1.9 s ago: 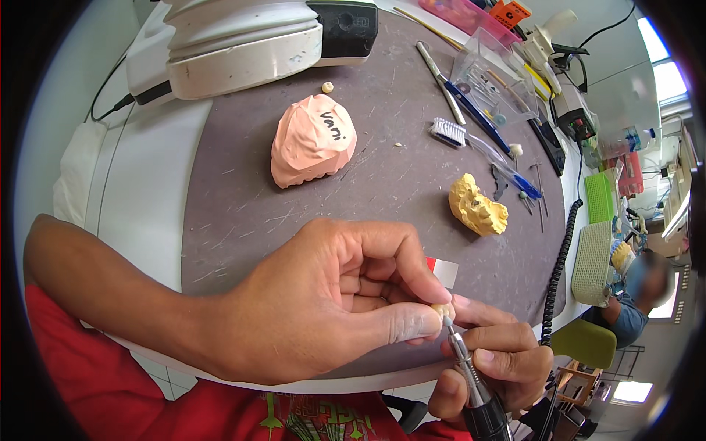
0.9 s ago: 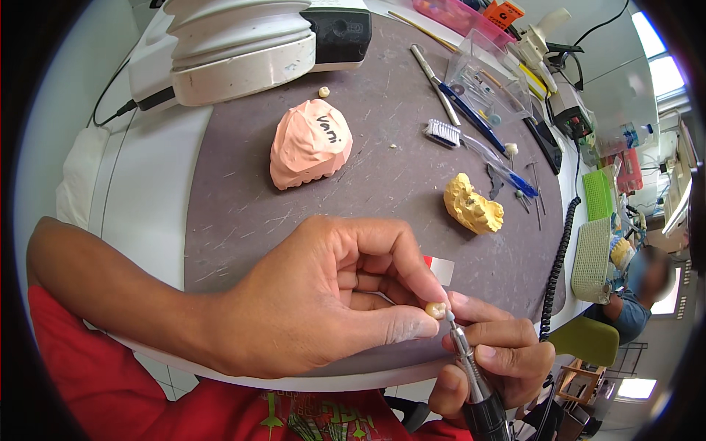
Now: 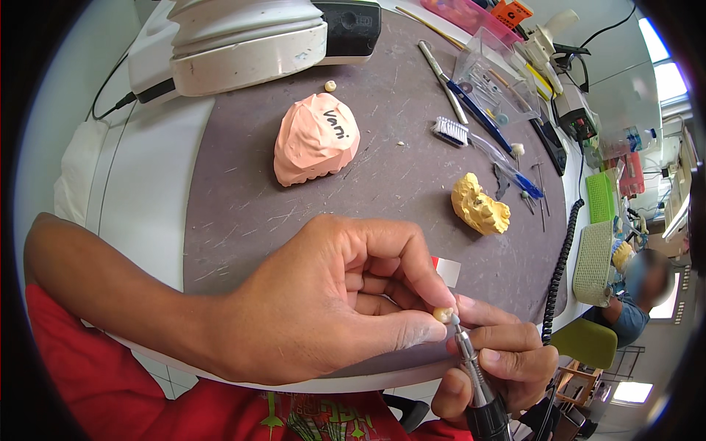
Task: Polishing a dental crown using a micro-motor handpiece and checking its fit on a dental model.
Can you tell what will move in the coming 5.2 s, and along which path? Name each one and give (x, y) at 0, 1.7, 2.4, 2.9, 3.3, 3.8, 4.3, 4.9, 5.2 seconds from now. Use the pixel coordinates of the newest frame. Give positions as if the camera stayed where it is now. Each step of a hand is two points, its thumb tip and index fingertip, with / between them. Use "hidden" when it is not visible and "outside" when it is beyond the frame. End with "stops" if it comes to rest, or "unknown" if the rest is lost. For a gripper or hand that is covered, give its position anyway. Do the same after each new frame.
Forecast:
right hand: (431, 384)/(495, 355) (428, 382)/(495, 356) (430, 381)/(496, 353) (429, 383)/(497, 355) (448, 377)/(508, 346) (427, 383)/(491, 351) (423, 385)/(488, 356) (434, 381)/(498, 352) (427, 380)/(496, 348)

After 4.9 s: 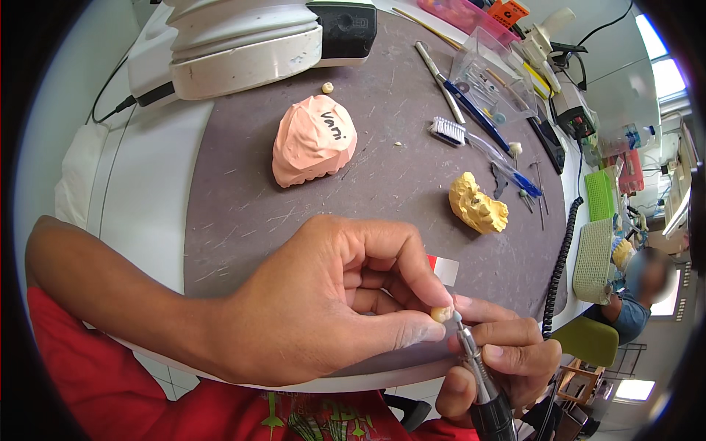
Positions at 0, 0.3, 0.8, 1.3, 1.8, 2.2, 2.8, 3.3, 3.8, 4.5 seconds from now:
small ivory dental crown: (442, 313) (453, 318) (446, 316) (439, 308) (442, 308) (449, 308) (447, 300) (434, 246) (443, 240) (462, 219)
black and silver micro-motor handpiece: (489, 397) (491, 399) (485, 399) (479, 390) (487, 391) (488, 395) (564, 364) (560, 237) (558, 243) (558, 243)
left hand: (429, 333)/(433, 304) (432, 333)/(437, 302) (430, 333)/(437, 304) (429, 327)/(437, 300) (431, 322)/(443, 299) (436, 325)/(446, 299) (437, 313)/(445, 292) (428, 246)/(439, 234) (438, 234)/(440, 232) (428, 242)/(440, 211)
right hand: (433, 379)/(497, 350) (426, 378)/(494, 345) (422, 376)/(488, 346) (425, 368)/(489, 341) (430, 366)/(495, 342) (436, 367)/(497, 343) (547, 324)/(550, 298) (549, 257)/(554, 242) (571, 227)/(586, 216) (526, 220)/(532, 203)

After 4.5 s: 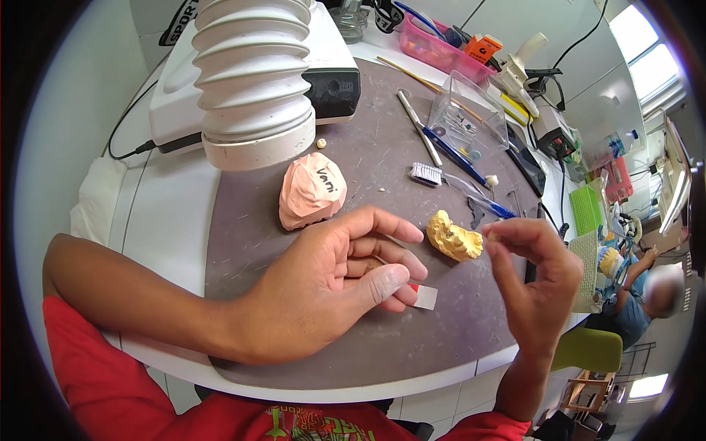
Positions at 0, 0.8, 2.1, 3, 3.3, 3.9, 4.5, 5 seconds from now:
small ivory dental crown: (438, 250) (453, 234) hidden hidden hidden (408, 309) (418, 250) (424, 199)
yellow dental model: (453, 238) (453, 238) (453, 233) (433, 259) (408, 290) (389, 322) (405, 311) (412, 215)
pink dental model marked Vani: (312, 190) (312, 190) (312, 190) (312, 190) (312, 190) (314, 205) (443, 212) (459, 219)
red and blue articulating paper strip: (420, 295) (420, 295) (420, 295) (420, 295) (431, 239) (453, 236) (477, 232) (477, 232)
left hand: (406, 271)/(417, 245) (407, 288)/(425, 271) (400, 293)/(421, 251) (409, 261)/(425, 240) (394, 259)/(428, 255) (388, 276)/(414, 279) (411, 267)/(438, 276) (407, 206)/(421, 172)
right hand: (496, 246)/(501, 231) (467, 236)/(472, 229) (471, 256)/(483, 242) (422, 313)/(439, 270) (461, 271)/(468, 243) (369, 216)/(311, 178) (446, 243)/(451, 186) (441, 256)/(475, 194)

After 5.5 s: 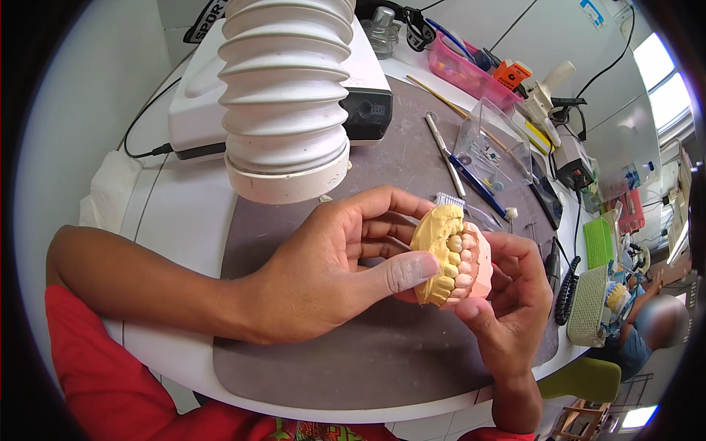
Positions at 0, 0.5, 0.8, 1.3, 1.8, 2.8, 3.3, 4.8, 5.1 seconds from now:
small ivory dental crown: (455, 244) (459, 245) (460, 251) (457, 249) (461, 248) (448, 249) (448, 243) (442, 289) (445, 297)
yellow dental model: (438, 254) (442, 255) (443, 256) (440, 255) (444, 255) (430, 253) (430, 250) (424, 292) (426, 300)
pink dental model marked Vani: (473, 265) (478, 267) (477, 268) (475, 267) (477, 267) (467, 261) (466, 258) (456, 269) (459, 274)
left hand: (436, 266)/(438, 219) (435, 275)/(441, 215) (430, 283)/(444, 214) (430, 280)/(440, 215) (429, 279)/(441, 213) (424, 293)/(431, 222) (425, 287)/(428, 217) (424, 343)/(419, 260) (424, 346)/(420, 267)
right hand: (454, 305)/(486, 238) (460, 307)/(490, 237) (459, 313)/(491, 237) (457, 314)/(490, 235) (456, 315)/(490, 235) (453, 301)/(481, 233) (449, 300)/(478, 230) (410, 320)/(467, 246) (419, 317)/(474, 247)

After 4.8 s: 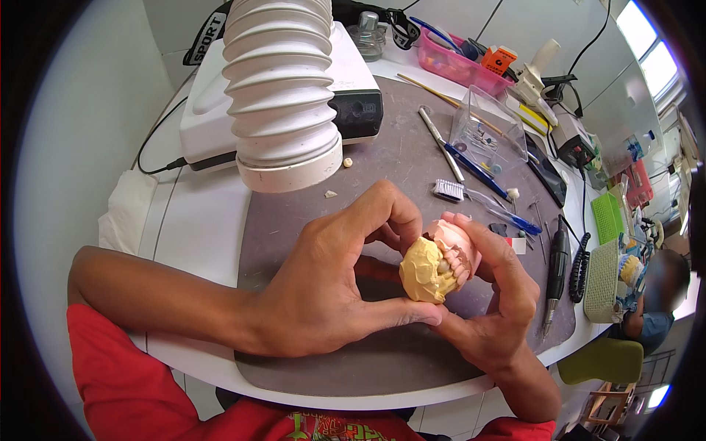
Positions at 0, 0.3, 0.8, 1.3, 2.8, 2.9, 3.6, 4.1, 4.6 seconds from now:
yellow dental model: (426, 271) (428, 278) (462, 273) (454, 286) (481, 291) (493, 292) (430, 270) (429, 273) (440, 279)
pink dental model marked Vani: (455, 247) (457, 250) (448, 232) (444, 253) (459, 275) (470, 273) (435, 243) (429, 248) (438, 259)
red and blue articulating paper strip: (511, 245) (511, 245) (511, 245) (511, 245) (511, 245) (511, 245) (511, 245) (478, 239) (495, 240)
left hand: (430, 321)/(415, 239) (430, 323)/(416, 244) (438, 307)/(438, 210) (414, 293)/(444, 220) (412, 286)/(472, 221) (418, 279)/(489, 218) (384, 268)/(453, 229) (393, 274)/(450, 235) (430, 260)/(459, 236)
right hand: (417, 301)/(464, 225) (425, 297)/(469, 223) (438, 296)/(479, 221) (436, 311)/(487, 226) (435, 307)/(501, 233) (439, 307)/(517, 229) (450, 284)/(486, 229) (506, 245)/(506, 233) (518, 250)/(525, 240)

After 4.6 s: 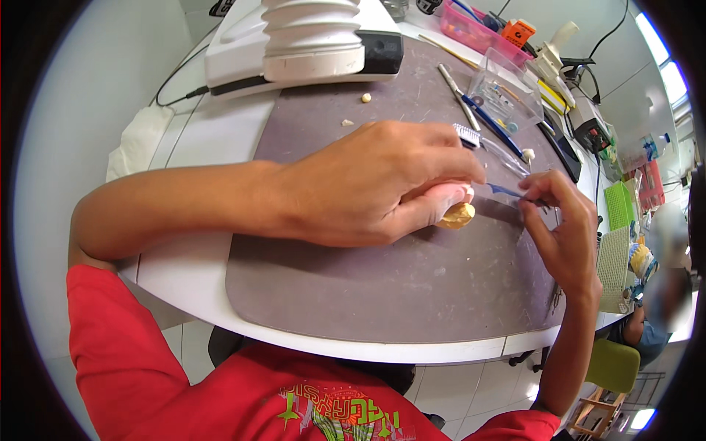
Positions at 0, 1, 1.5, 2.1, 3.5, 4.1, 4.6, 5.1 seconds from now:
pink dental model marked Vani: (455, 193) (442, 190) (441, 190) (443, 188) (444, 179) (447, 181) (443, 183) (438, 198)
red and blue articulating paper strip: (512, 194) (515, 236) (504, 231) (495, 237) (488, 210) (488, 205) (487, 205) (470, 215)
left hand: (447, 191)/(477, 172) (443, 205)/(466, 189) (441, 207)/(463, 190) (440, 203)/(465, 185) (442, 201)/(463, 177) (445, 200)/(465, 178) (445, 202)/(464, 183) (438, 211)/(458, 195)
right hand: (534, 208)/(542, 198) (516, 251)/(534, 239) (516, 231)/(523, 225) (510, 253)/(501, 220) (506, 220)/(508, 202) (502, 211)/(503, 196) (498, 209)/(497, 194) (467, 243)/(494, 235)

